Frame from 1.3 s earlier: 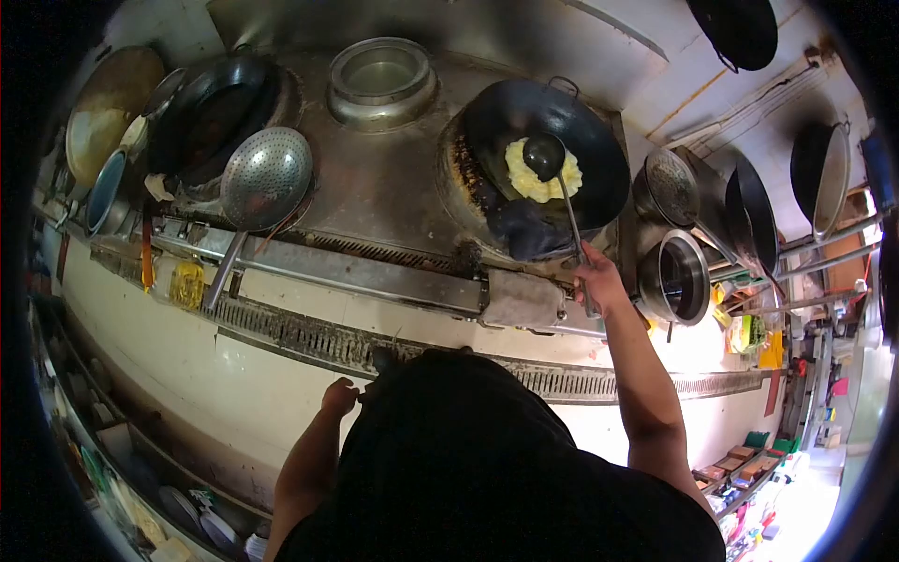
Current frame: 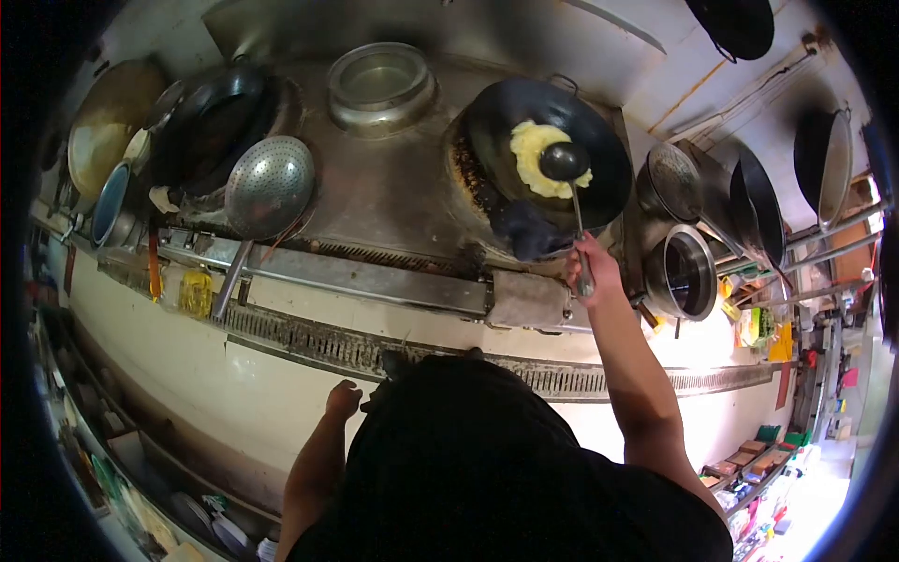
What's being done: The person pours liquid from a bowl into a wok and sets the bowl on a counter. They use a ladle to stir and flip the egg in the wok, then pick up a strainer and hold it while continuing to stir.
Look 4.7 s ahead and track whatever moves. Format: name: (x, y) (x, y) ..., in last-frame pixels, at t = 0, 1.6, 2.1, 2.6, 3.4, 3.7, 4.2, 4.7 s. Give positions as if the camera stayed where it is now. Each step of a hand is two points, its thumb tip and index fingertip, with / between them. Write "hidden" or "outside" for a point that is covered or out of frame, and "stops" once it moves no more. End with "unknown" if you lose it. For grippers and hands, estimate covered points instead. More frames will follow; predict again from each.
long-handled metal ladle: (576, 205) (631, 226) (639, 215) (666, 274) (649, 215) (618, 198) (600, 203) (593, 216)
black wok with egg: (546, 157) (562, 162) (574, 178) (584, 185) (552, 164) stops
dark cloth: (531, 230) (552, 237) (564, 274) (595, 249) (562, 237) (548, 239) stops
left hand: (360, 392)/(359, 390) (540, 218)/(535, 213) (557, 276)/(553, 264) (593, 220)/(586, 220) (552, 215)/(547, 216) (528, 279)/(522, 284) (391, 414)/(381, 409) (361, 384)/(362, 386)
right hand: (579, 243)/(582, 232) (680, 306)/(671, 271) (676, 301)/(669, 262) (698, 375)/(691, 335) (658, 265)/(648, 243) (637, 244)/(624, 229) (611, 246)/(607, 237) (602, 258)/(600, 253)

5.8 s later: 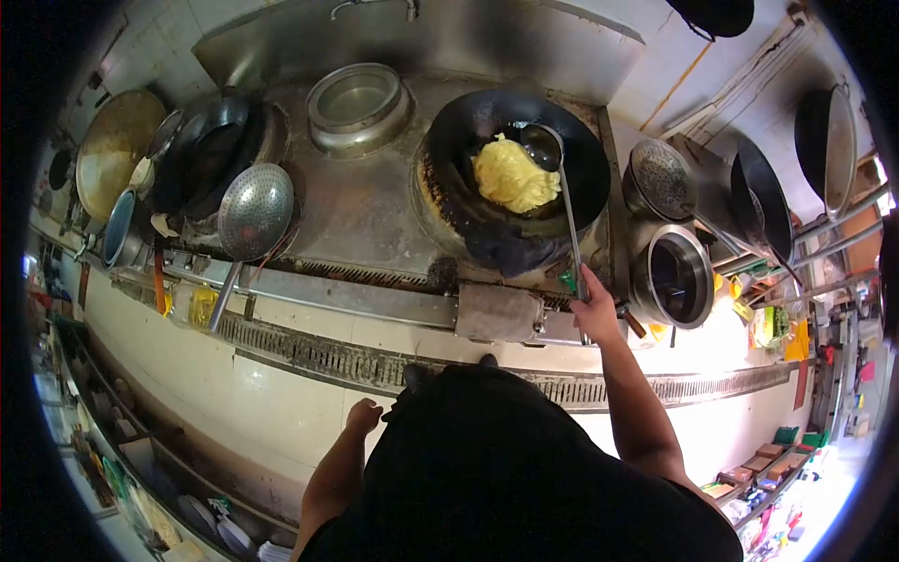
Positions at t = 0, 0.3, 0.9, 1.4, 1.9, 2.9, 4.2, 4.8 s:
long-handled metal ladle: (567, 208) (561, 213) (556, 211) (562, 212) (561, 214) (542, 226) (571, 250) (551, 181)
right hand: (575, 303)/(583, 268) (587, 298)/(578, 268) (570, 307)/(580, 269) (563, 305)/(574, 272) (562, 305)/(575, 272) (592, 299)/(582, 252) (637, 335)/(621, 291) (601, 250)/(588, 213)

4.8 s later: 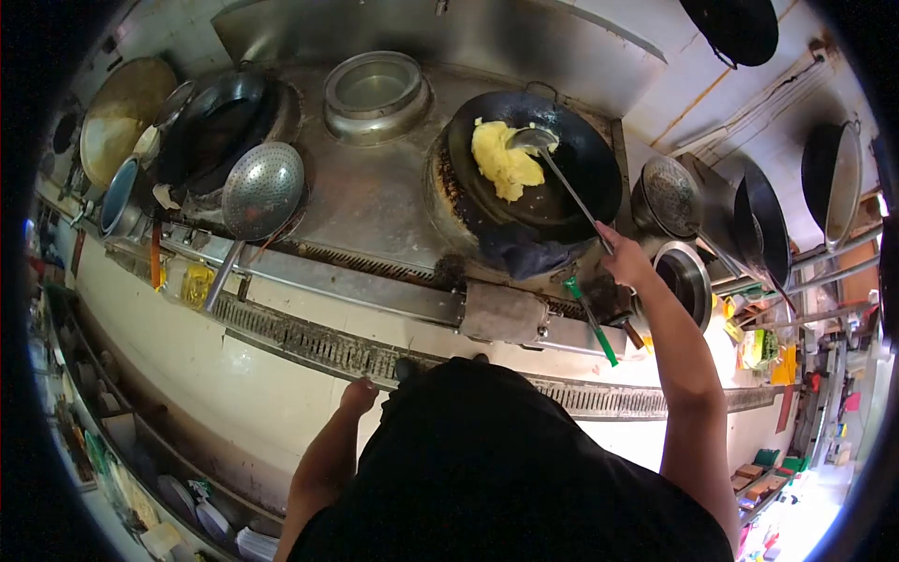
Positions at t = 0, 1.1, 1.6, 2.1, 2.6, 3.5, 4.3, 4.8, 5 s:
long-handled metal ladle: (569, 188) (548, 228) (571, 234) (604, 256) (586, 214) (551, 230) (576, 205) (544, 220) (547, 207)
right hand: (611, 260)/(602, 223) (601, 316)/(594, 267) (623, 316)/(608, 268) (663, 336)/(649, 292) (615, 294)/(613, 258) (611, 318)/(600, 269) (598, 279)/(598, 240) (605, 301)/(589, 256) (596, 287)/(584, 241)

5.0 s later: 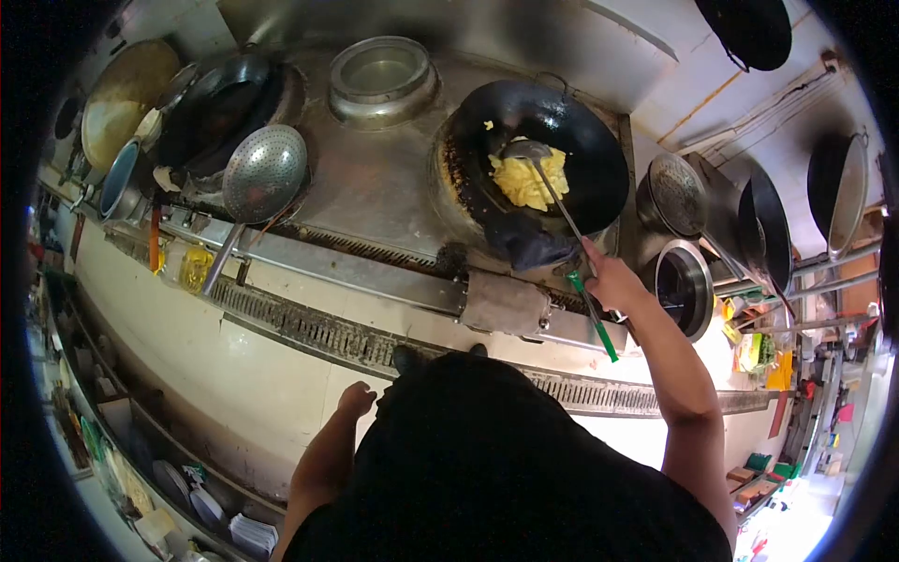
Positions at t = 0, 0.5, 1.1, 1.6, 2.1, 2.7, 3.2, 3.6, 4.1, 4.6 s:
long-handled metal ladle: (555, 198) (569, 204) (567, 185) (585, 219) stops
left hand: (372, 395)/(368, 392) (374, 389)/(370, 381) (373, 388)/(369, 382) (371, 390)/(365, 385) (379, 387)/(378, 383) (377, 384)/(373, 380) (379, 383)/(374, 377) (380, 387)/(381, 379) (379, 382)/(374, 376) (379, 391)/(380, 384)
right hand: (600, 281)/(591, 234) (590, 281)/(594, 247) (580, 260)/(584, 221) (595, 305)/(602, 266) (577, 310)/(594, 274) stops

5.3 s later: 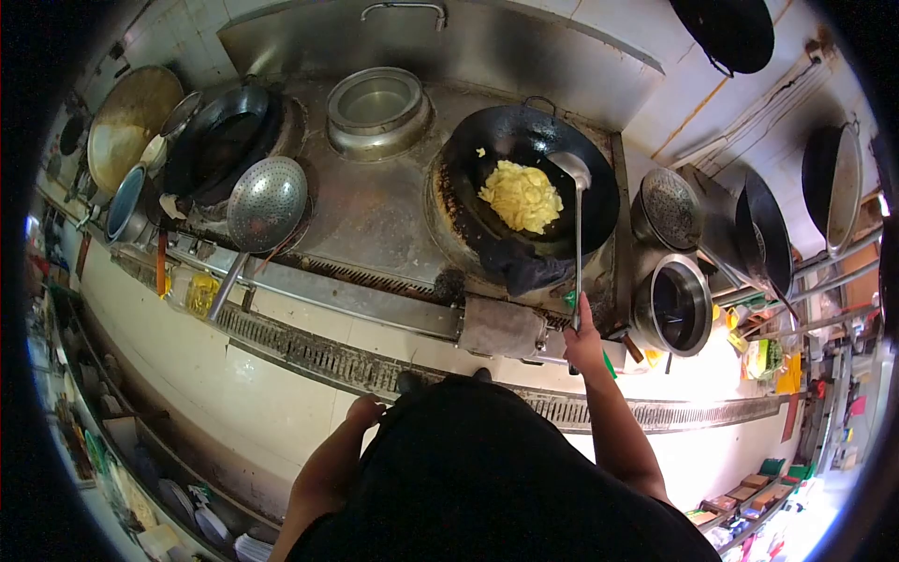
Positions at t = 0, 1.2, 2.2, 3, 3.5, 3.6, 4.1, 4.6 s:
long-handled metal ladle: (579, 237) (579, 237) (568, 203) (538, 206) (576, 211) (573, 214) (574, 231) (580, 252)
left hand: (384, 408)/(378, 403) (383, 407)/(379, 405) (376, 414)/(372, 411) (375, 418)/(370, 411) (372, 419)/(366, 414) (373, 414)/(367, 410) (374, 412)/(371, 409) (459, 307)/(460, 310)
right hand: (571, 331)/(586, 293) (570, 332)/(585, 293) (582, 274)/(588, 241) (572, 276)/(568, 240) (592, 277)/(596, 245) (589, 281)/(594, 251) (588, 314)/(598, 278) (592, 347)/(601, 312)

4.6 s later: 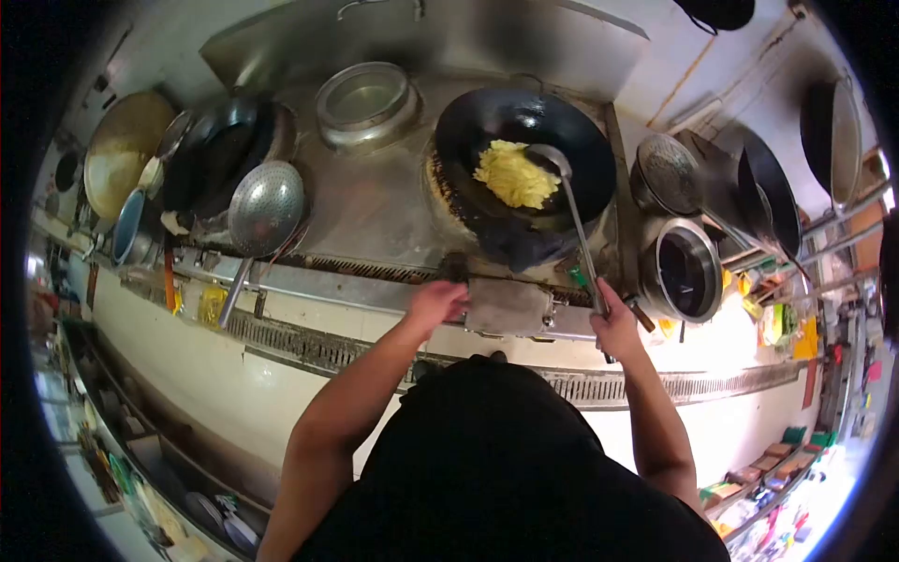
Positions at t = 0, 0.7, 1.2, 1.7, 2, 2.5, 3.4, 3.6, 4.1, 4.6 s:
long-handled metal ladle: (577, 222) (579, 219) (575, 238) (565, 242) (573, 257) (577, 261) (574, 255) stops
dark cloth: (518, 244) (540, 244) (542, 242) (532, 242) stops
left hand: (461, 288)/(462, 291) (521, 230)/(520, 231) (525, 227)/(523, 230) (515, 223)/(517, 227) stops
right hand: (598, 318)/(604, 281) (611, 298)/(606, 263) (615, 334)/(611, 297) (589, 350)/(595, 316) (598, 352)/(604, 316) stops

